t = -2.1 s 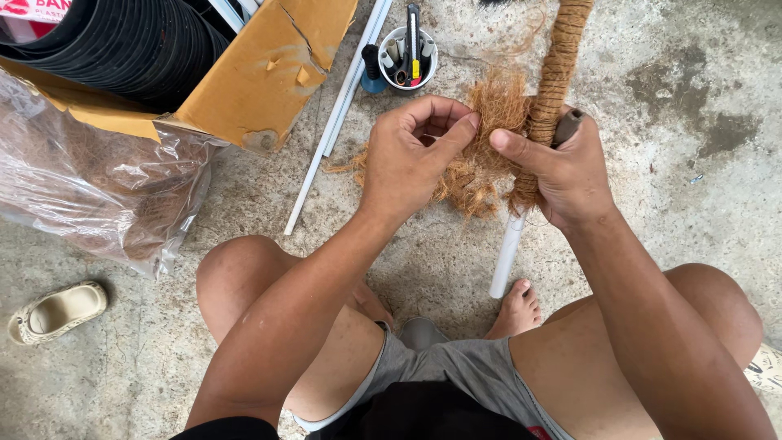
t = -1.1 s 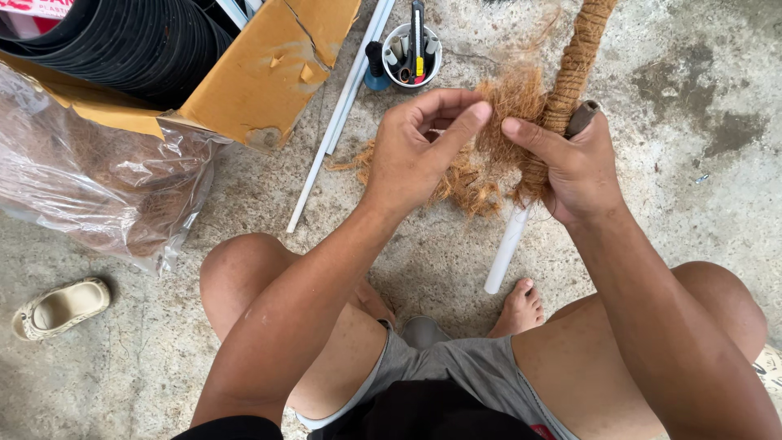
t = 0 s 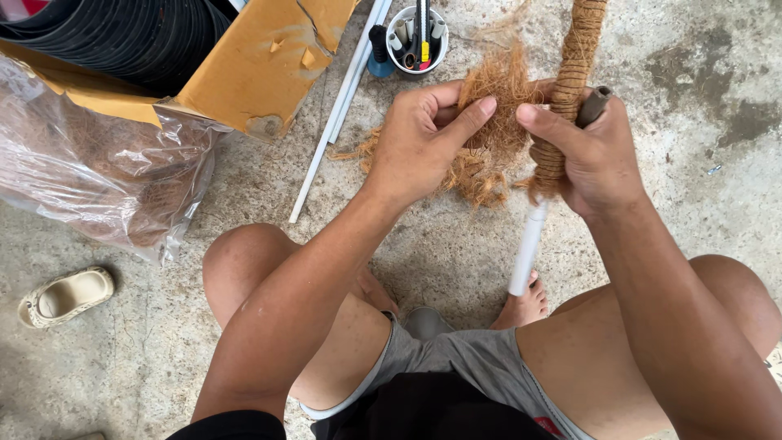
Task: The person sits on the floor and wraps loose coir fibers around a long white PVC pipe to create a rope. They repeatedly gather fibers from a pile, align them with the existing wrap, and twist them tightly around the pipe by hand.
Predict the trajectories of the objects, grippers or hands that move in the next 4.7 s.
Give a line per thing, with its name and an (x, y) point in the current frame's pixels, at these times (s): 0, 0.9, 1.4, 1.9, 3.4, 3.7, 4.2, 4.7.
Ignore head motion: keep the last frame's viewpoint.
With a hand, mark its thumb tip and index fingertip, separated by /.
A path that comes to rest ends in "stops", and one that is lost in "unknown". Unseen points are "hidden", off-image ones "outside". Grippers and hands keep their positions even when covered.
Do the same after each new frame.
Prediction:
coir-wrapped white PVC pipe: (566, 100) (580, 105) (594, 102) (682, 103) (573, 104) (572, 104) (576, 104) (555, 105)
dark tubular thread spool: (594, 105) (613, 103) (634, 84) (779, 54) (600, 108) (600, 105) (608, 98) (578, 116)
tuft of brown coir fibers: (499, 100) (496, 116) (503, 143) (482, 123) (484, 101) (492, 96) (490, 100) (474, 93)
left hand: (495, 107)/(492, 122) (509, 127)/(483, 149) (525, 159)/(506, 158) (499, 139)/(483, 148) (508, 106)/(511, 98) (499, 110)/(501, 118) (499, 111)/(503, 117) (498, 104)/(500, 124)
right hand: (523, 110)/(527, 100) (535, 107)/(543, 102) (559, 91)/(550, 82) (687, 32)/(692, 56) (520, 129)/(532, 112) (519, 116)/(531, 106) (528, 115)/(538, 105) (501, 134)/(512, 113)

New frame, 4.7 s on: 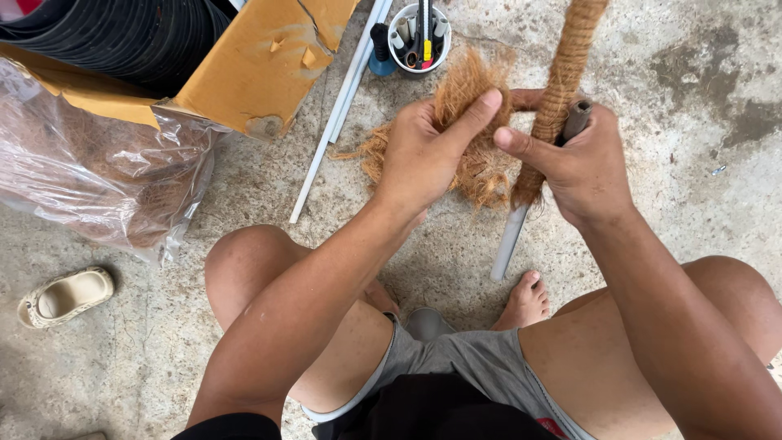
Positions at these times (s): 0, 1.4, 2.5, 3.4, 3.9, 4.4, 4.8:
coir-wrapped white PVC pipe: (553, 108) (573, 109) (557, 110) (572, 81) (570, 81) (583, 91) (586, 99)
dark tubular thread spool: (577, 119) (598, 117) (580, 123) (557, 140) (578, 108) (601, 105) (612, 107)
tuft of brown coir fibers: (472, 95) (508, 121) (500, 120) (470, 65) (518, 77) (512, 89) (498, 89)
left hand: (497, 106)/(498, 127) (501, 111)/(503, 109) (481, 100)/(471, 143) (442, 69)/(441, 60) (495, 90)/(491, 91) (508, 99)/(516, 94) (498, 101)/(482, 99)
right hand: (499, 137)/(510, 115) (519, 131)/(520, 106) (502, 143)/(507, 115) (493, 127)/(503, 103) (503, 112)/(509, 88) (521, 112)/(533, 92) (525, 116)/(538, 111)

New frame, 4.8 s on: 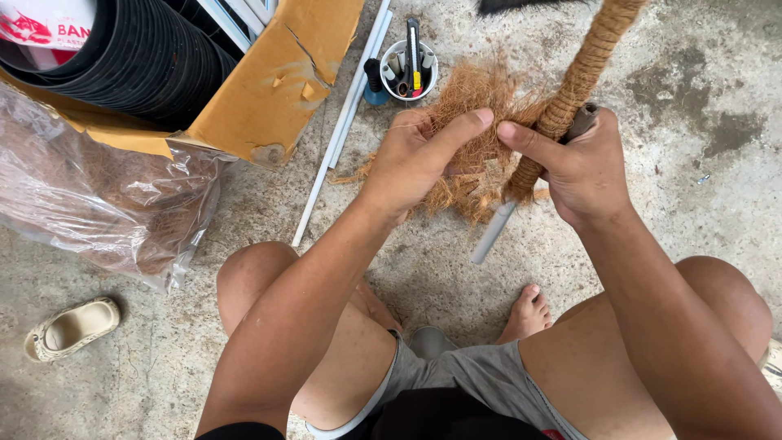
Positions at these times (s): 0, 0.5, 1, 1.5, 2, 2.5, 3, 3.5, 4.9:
coir-wrapped white PVC pipe: (558, 115) (552, 115) (554, 113) (537, 116) (535, 119) (553, 115) (554, 114) (573, 134) (560, 108)
dark tubular thread spool: (582, 121) (573, 120) (576, 119) (558, 124) (554, 130) (572, 137) (569, 136) (630, 98) (644, 66)
tuft of brown coir fibers: (479, 110) (497, 103) (503, 107) (482, 133) (482, 153) (490, 153) (480, 137) (487, 145) (521, 161)
left hand: (479, 121)/(466, 119) (488, 121)/(488, 125) (487, 140)/(483, 142) (498, 115)/(504, 95) (475, 123)/(513, 91) (488, 115)/(460, 41) (479, 114)/(493, 112) (496, 133)/(496, 120) (520, 132)/(514, 143)
right hand: (505, 133)/(516, 128) (503, 128)/(505, 108) (509, 133)/(513, 111) (490, 148)/(494, 125) (493, 148)/(492, 125) (502, 153)/(502, 126) (521, 127)/(520, 153) (605, 83)/(569, 132) (625, 29)/(577, 74)

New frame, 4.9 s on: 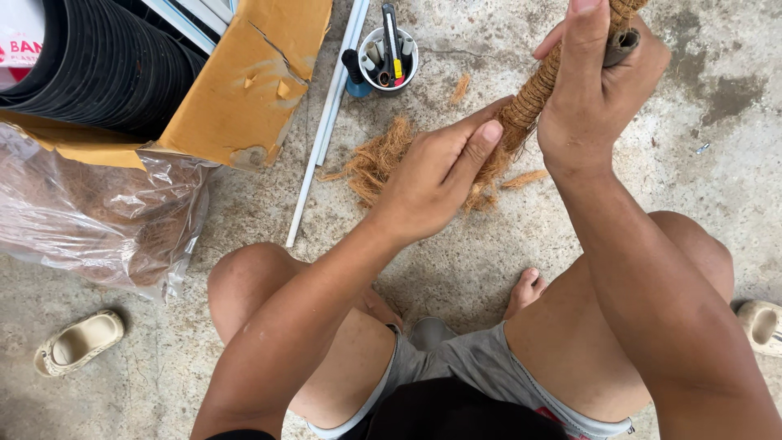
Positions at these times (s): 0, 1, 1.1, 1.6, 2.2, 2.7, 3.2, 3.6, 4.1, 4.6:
coir-wrapped white PVC pipe: (535, 95) (524, 97) (522, 95) (519, 91) (490, 82) (433, 81) (575, 118) (530, 105) (534, 93) (522, 92)
dark tubular thread spool: (620, 46) (599, 53) (598, 48) (600, 38) (618, 81) (632, 113) (587, 123) (553, 131) (552, 113) (540, 114)
tuft of brown coir fibers: (499, 153) (483, 131) (487, 126) (491, 121) hidden hidden (473, 150) (465, 115) (473, 106) (466, 105)
left hand: (493, 124)/(493, 134) (483, 120)/(484, 121) (485, 129)/(476, 108) (496, 129)/(492, 135) (492, 139)/(467, 116) (453, 112)/(420, 124) (482, 150)/(497, 135) (449, 104)/(470, 90) (447, 109)/(451, 100) (443, 104)/(448, 93)
right hand: (595, 9)/(552, 58) (574, 20)/(545, 83) (572, 18)/(543, 81) (571, 11)/(543, 75) outside/(692, 62) (575, 106)/(574, 113) (584, 81)/(555, 91) (475, 134)/(488, 113) (480, 114)/(485, 98) (469, 117)/(472, 102)

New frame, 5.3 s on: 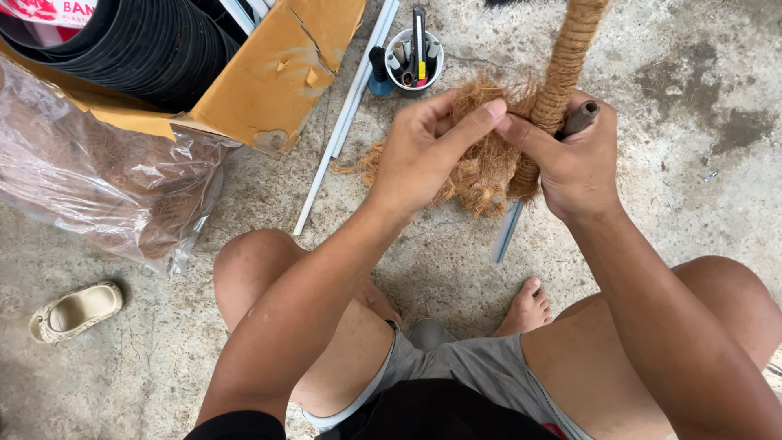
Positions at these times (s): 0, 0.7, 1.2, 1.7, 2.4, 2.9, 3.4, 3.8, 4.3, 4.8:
coir-wrapped white PVC pipe: (552, 104) (528, 108) (567, 116) (550, 117) (553, 108) (553, 103) (543, 100) (490, 93) (428, 62) (566, 247)
dark tubular thread spool: (580, 117) (559, 130) (630, 79) (618, 68) (623, 74) (634, 71) (629, 76) (717, 60) (611, 146) (602, 98)
tuft of brown coir fibers: (485, 128) (479, 130) (488, 138) (506, 142) (520, 151) hidden hidden hidden hidden hidden
left hand: (494, 118)/(494, 122) (492, 113)/(500, 116) (495, 118)/(506, 114) (500, 151)/(520, 153) (509, 129)/(494, 173) (538, 149)/(521, 144) (535, 143)/(501, 119) (511, 127)/(487, 138) (422, 89)/(411, 94) (482, 231)/(468, 219)
right hand: (504, 123)/(510, 113) (486, 135)/(497, 128) (604, 60)/(567, 116) (590, 42)/(564, 93) (606, 42)/(572, 83) (614, 42)/(578, 87) (599, 52)/(562, 87) (693, 38)/(655, 106) (572, 131)/(573, 141) (513, 168)/(561, 181)

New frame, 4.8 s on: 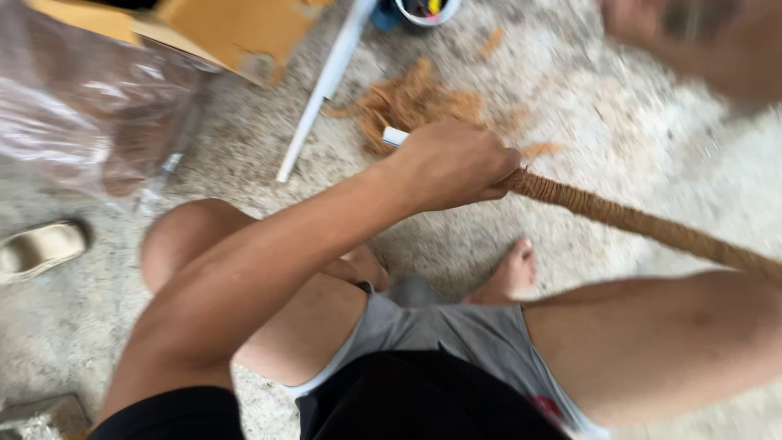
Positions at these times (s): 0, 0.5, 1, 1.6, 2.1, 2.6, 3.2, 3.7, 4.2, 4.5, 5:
coir-wrapped white PVC pipe: (586, 204) (588, 232) outside outside outside (580, 152) (480, 98) (323, 54) (312, 64) outside outside
dark tubular thread spool: (687, 18) (668, 47) (600, 116) (629, 157) (527, 172) (559, 8) hidden hidden hidden (478, 12) (392, 150)
left hand: (495, 182)/(481, 168) (510, 224)/(498, 190) (509, 56)/(491, 56) (487, 41)/(463, 13) (499, 25)/(481, 25) (493, 140)/(478, 134) (493, 129)/(483, 102) (420, 2)/outside (396, 3)/outside outside (399, 17)/(379, 4)
right hand: (554, 106)/(607, 126) (591, 54)/(650, 94) (566, 97)/(587, 140) (585, 129)/(598, 187) (500, 139)/(520, 183) (522, 58)/(540, 42) (517, 54)/(522, 84) unknown

